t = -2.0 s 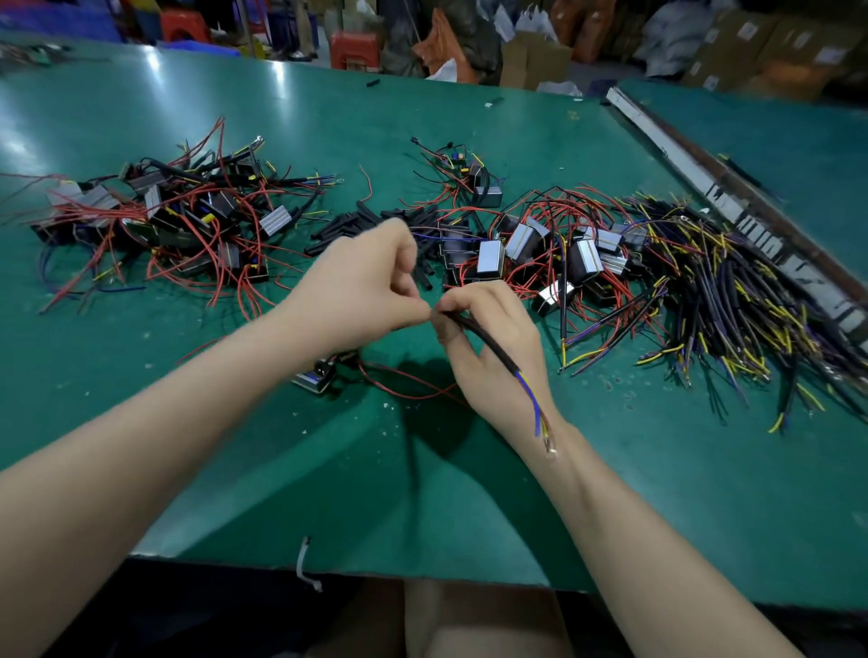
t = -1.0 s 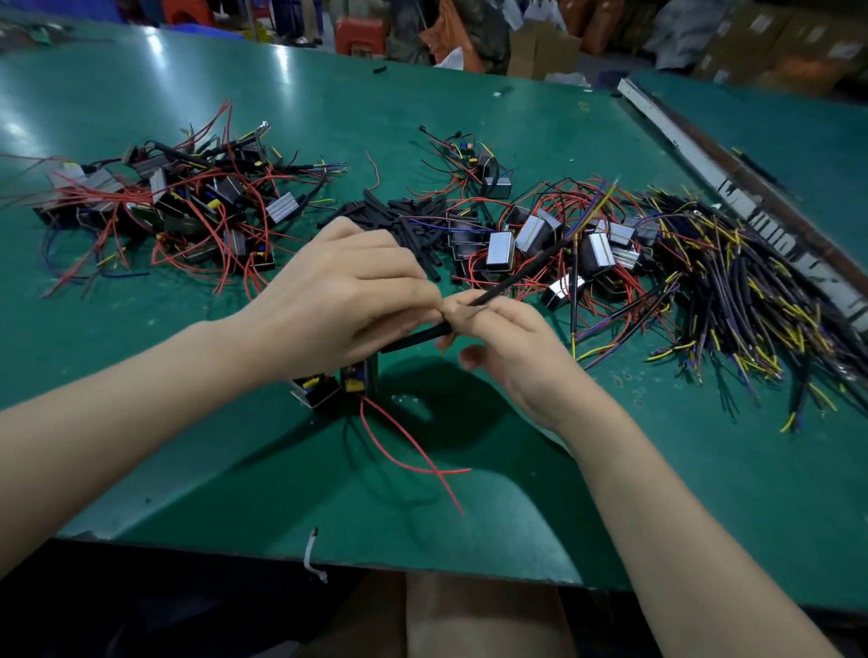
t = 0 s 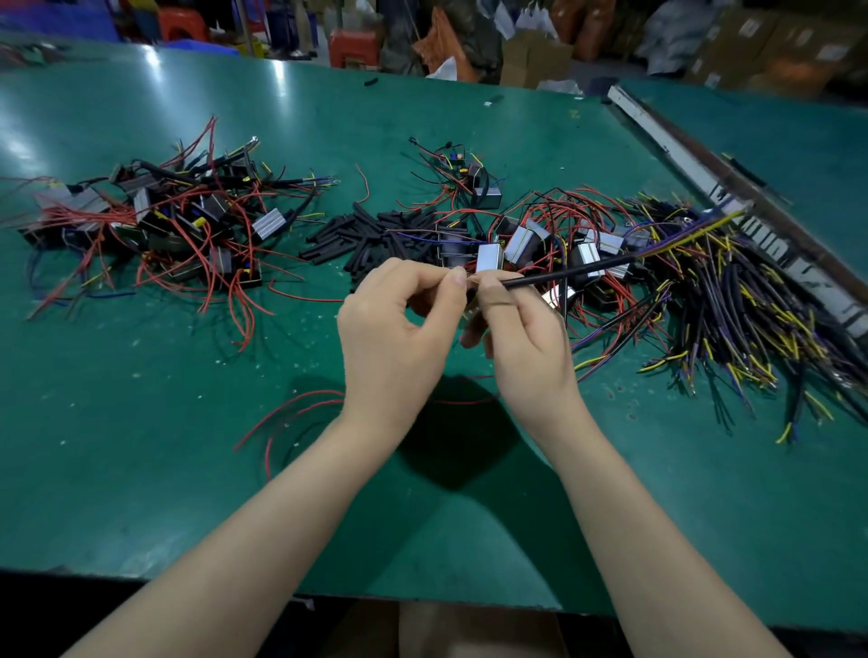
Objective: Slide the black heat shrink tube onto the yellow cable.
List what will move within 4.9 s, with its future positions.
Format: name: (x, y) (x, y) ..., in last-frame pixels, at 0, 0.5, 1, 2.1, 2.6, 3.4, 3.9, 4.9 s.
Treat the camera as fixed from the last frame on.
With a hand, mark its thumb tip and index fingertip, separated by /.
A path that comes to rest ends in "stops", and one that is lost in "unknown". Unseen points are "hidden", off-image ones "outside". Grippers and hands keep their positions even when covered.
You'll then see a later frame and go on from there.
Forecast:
black sleeved cable assembly with modules and red leads: (469, 286) (458, 298) (450, 320) (462, 303) (459, 303) (456, 307) (448, 314) (457, 300)
left hand: (450, 272)/(453, 288) (452, 285)/(437, 298) (444, 310)/(438, 315) (466, 301)/(454, 301) (454, 296)/(445, 299) (443, 295)/(439, 303) (410, 366)/(396, 359) (436, 298)/(435, 293)
right hand: (484, 279)/(456, 296) (477, 308)/(464, 293) (453, 303)/(448, 307) (462, 298)/(453, 302) (460, 295)/(453, 303) (468, 289)/(461, 306) (464, 287)/(461, 305) (474, 284)/(470, 292)

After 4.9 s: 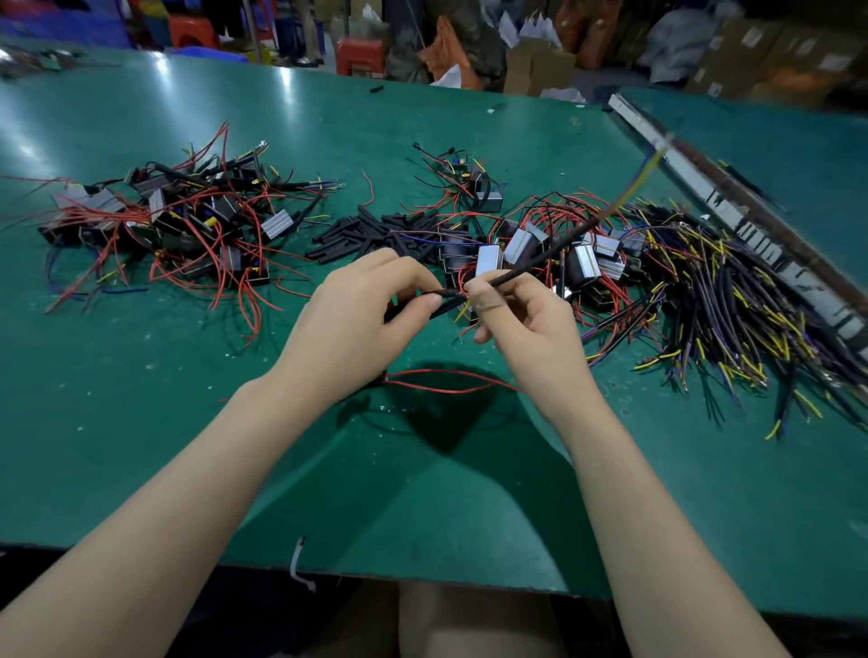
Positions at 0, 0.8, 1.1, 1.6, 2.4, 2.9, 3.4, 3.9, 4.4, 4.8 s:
black sleeved cable assembly with modules and red leads: (457, 297) (437, 317) (430, 318) (447, 310) (450, 303) (454, 299) (452, 294) (455, 297) (449, 294) (440, 301)
left hand: (438, 295)/(436, 290) (411, 313)/(419, 307) (415, 316)/(418, 311) (422, 318)/(434, 305) (427, 312)/(425, 308) (448, 306)/(445, 308) (444, 304)/(445, 299) (451, 307)/(451, 298) (446, 301)/(439, 295) (430, 313)/(418, 307)
right hand: (473, 282)/(470, 290) (444, 320)/(439, 322) (439, 320)/(433, 319) (456, 304)/(452, 306) (464, 290)/(467, 291) (464, 292)/(476, 285) (465, 290)/(480, 283) (469, 290)/(486, 288) (464, 295)/(483, 287) (456, 299)/(472, 288)

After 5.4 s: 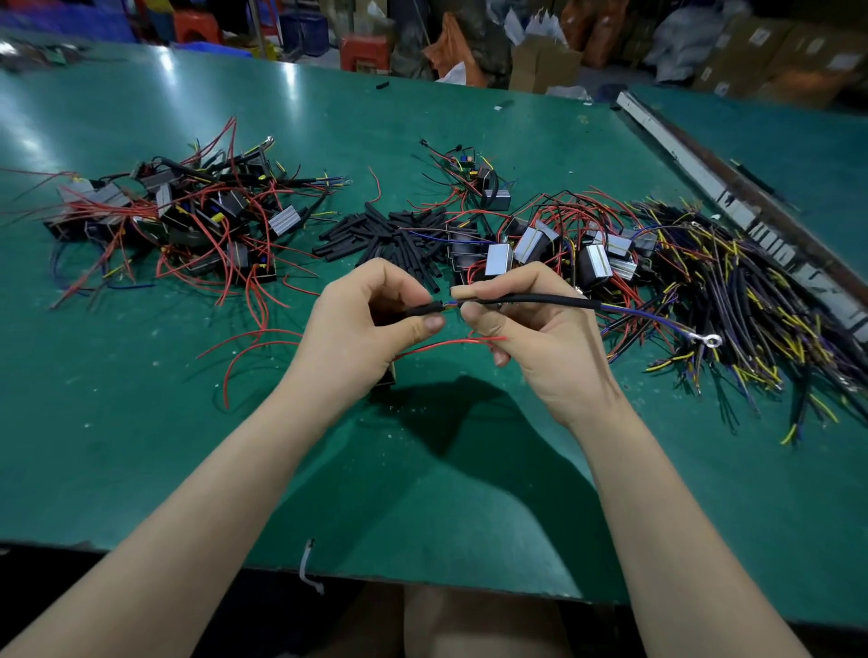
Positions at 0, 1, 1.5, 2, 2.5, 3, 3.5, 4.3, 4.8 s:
black sleeved cable assembly with modules and red leads: (452, 305) (443, 313) (444, 308) (444, 308) (452, 303) (456, 311) (446, 313) (439, 318) (445, 323)
left hand: (446, 323)/(427, 305) (412, 325)/(412, 331) (410, 331)/(404, 324) (411, 326)/(403, 319) (434, 323)/(436, 310) (435, 328)/(442, 314) (431, 324)/(429, 309) (427, 323)/(428, 320) (435, 333)/(434, 324)
right hand: (465, 309)/(480, 295) (459, 313)/(487, 298) (463, 309)/(491, 293) (461, 310)/(486, 297) (467, 299)/(491, 287) (466, 301)/(467, 297) (448, 320)/(450, 310) (473, 289)/(456, 293) (476, 280)/(474, 316)

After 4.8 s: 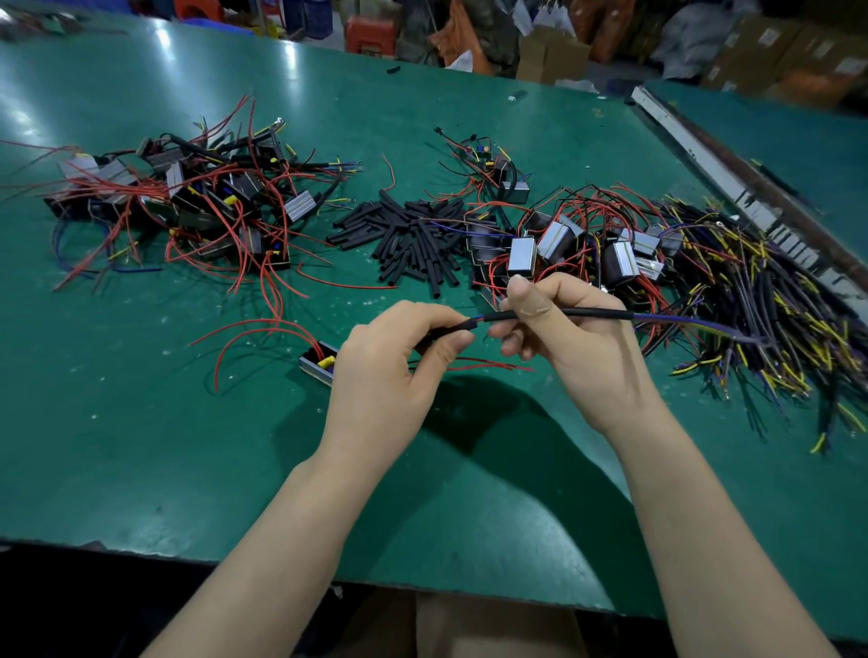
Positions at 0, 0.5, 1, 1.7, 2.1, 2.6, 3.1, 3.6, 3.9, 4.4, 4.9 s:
black sleeved cable assembly with modules and red leads: (477, 320) (482, 333) (474, 316) (481, 320) (479, 296) (483, 311) (472, 321) (473, 320) (474, 319) (470, 320) (477, 308)
left hand: (466, 330)/(464, 321) (471, 330)/(471, 325) (425, 303)/(441, 282) (444, 332)/(446, 322) (452, 318)/(450, 309) (447, 319)/(451, 313) (448, 325)/(455, 329) (455, 321)/(461, 320) (457, 321)/(461, 312) (452, 319)/(457, 316) (474, 304)/(470, 286)
right hand: (513, 276)/(508, 313) (520, 278)/(511, 320) (512, 275)/(516, 288) (500, 308)/(503, 287) (491, 307)/(497, 291) (497, 325)/(503, 319) (487, 334)/(488, 328) (482, 337)/(486, 322) (482, 332)/(487, 317) (474, 317)/(473, 304) (503, 277)/(505, 303)

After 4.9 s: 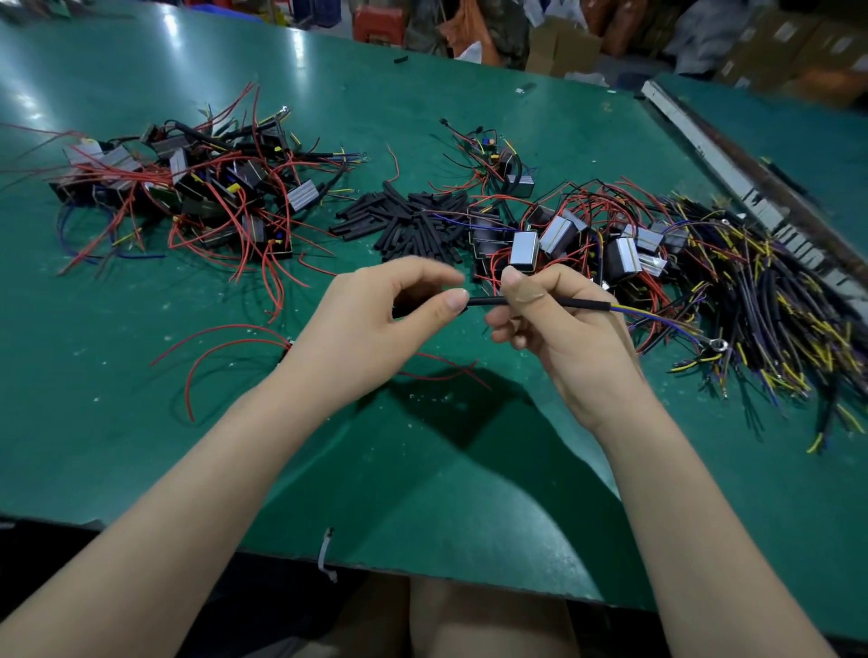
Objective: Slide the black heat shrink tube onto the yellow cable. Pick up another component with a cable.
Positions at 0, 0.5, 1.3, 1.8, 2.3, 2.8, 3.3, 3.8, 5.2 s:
black sleeved cable assembly with modules and red leads: (475, 301) (490, 306) (514, 291) (482, 302) (249, 68) (225, 150) stops
silver and black module bunch with red and black wires: (523, 248) (523, 248) (523, 248) (523, 248) (523, 248) (523, 248) (523, 248) (523, 248) (551, 263)
black sleeved cable with yellow and blue wires: (602, 278) (602, 278) (602, 278) (602, 278) (602, 278) (602, 278) (602, 278) hidden (538, 373)
left hand: (473, 297)/(470, 279) (469, 319)/(464, 309) (425, 259)/(408, 242) (469, 315)/(458, 311) (266, 41)/(290, 83) (278, 145)/(259, 127) (378, 142)/(370, 73) (507, 265)/(523, 229) (565, 289)/(578, 256)
right hand: (502, 270)/(503, 297) (536, 252)/(532, 292) (604, 244)/(568, 266) (530, 269)/(502, 259) (490, 301)/(487, 263) (471, 319)/(467, 283) (471, 317)/(463, 290) (579, 291)/(575, 272) (585, 269)/(586, 231)

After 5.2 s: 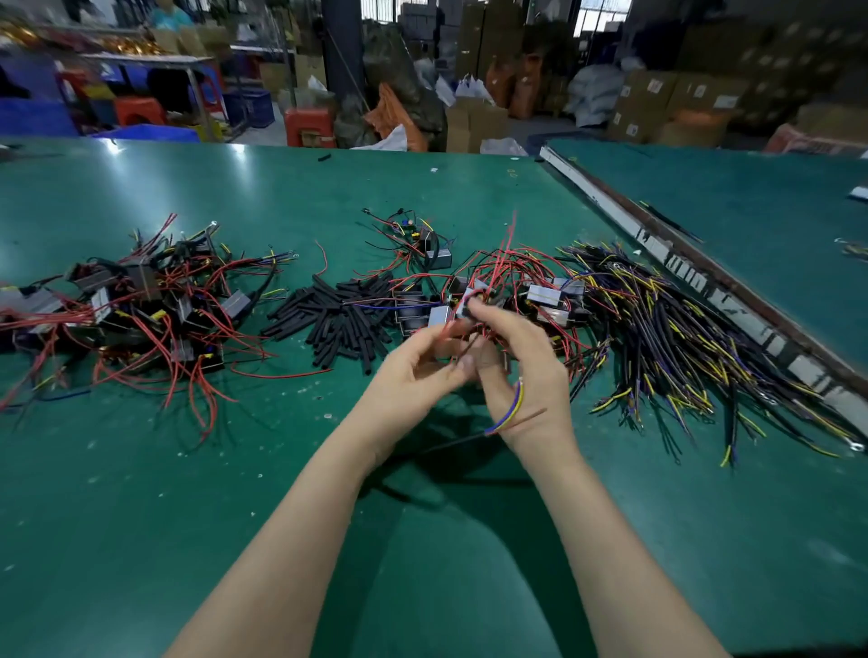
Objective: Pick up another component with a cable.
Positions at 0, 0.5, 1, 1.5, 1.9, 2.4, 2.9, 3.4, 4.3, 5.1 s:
silver and black module bunch with red and black wires: (458, 332) (450, 337) (459, 347) (467, 374) (448, 352) (459, 377) (446, 393) (416, 389) (347, 436) (345, 438)
black sleeved cable with yellow and blue wires: (454, 442) (456, 509) (456, 509) (456, 509) (456, 509) (456, 509) (456, 509) (462, 436) stops
left hand: (471, 357)/(476, 325) (445, 331)/(394, 263) (448, 362)/(468, 336) (460, 351)/(466, 338) (384, 306)/(420, 305) (452, 342)/(463, 366) (423, 314)/(443, 335) (385, 313)/(399, 314) (324, 332)/(323, 323) (298, 333)/(289, 331)
right hand: (485, 336)/(477, 304) (576, 317)/(558, 308) (500, 328)/(490, 310) (515, 341)/(499, 315) (552, 324)/(550, 307) (481, 340)/(469, 322) (441, 447)/(454, 439) (458, 419)/(445, 414) (366, 332)/(349, 336) (380, 270)/(372, 285)

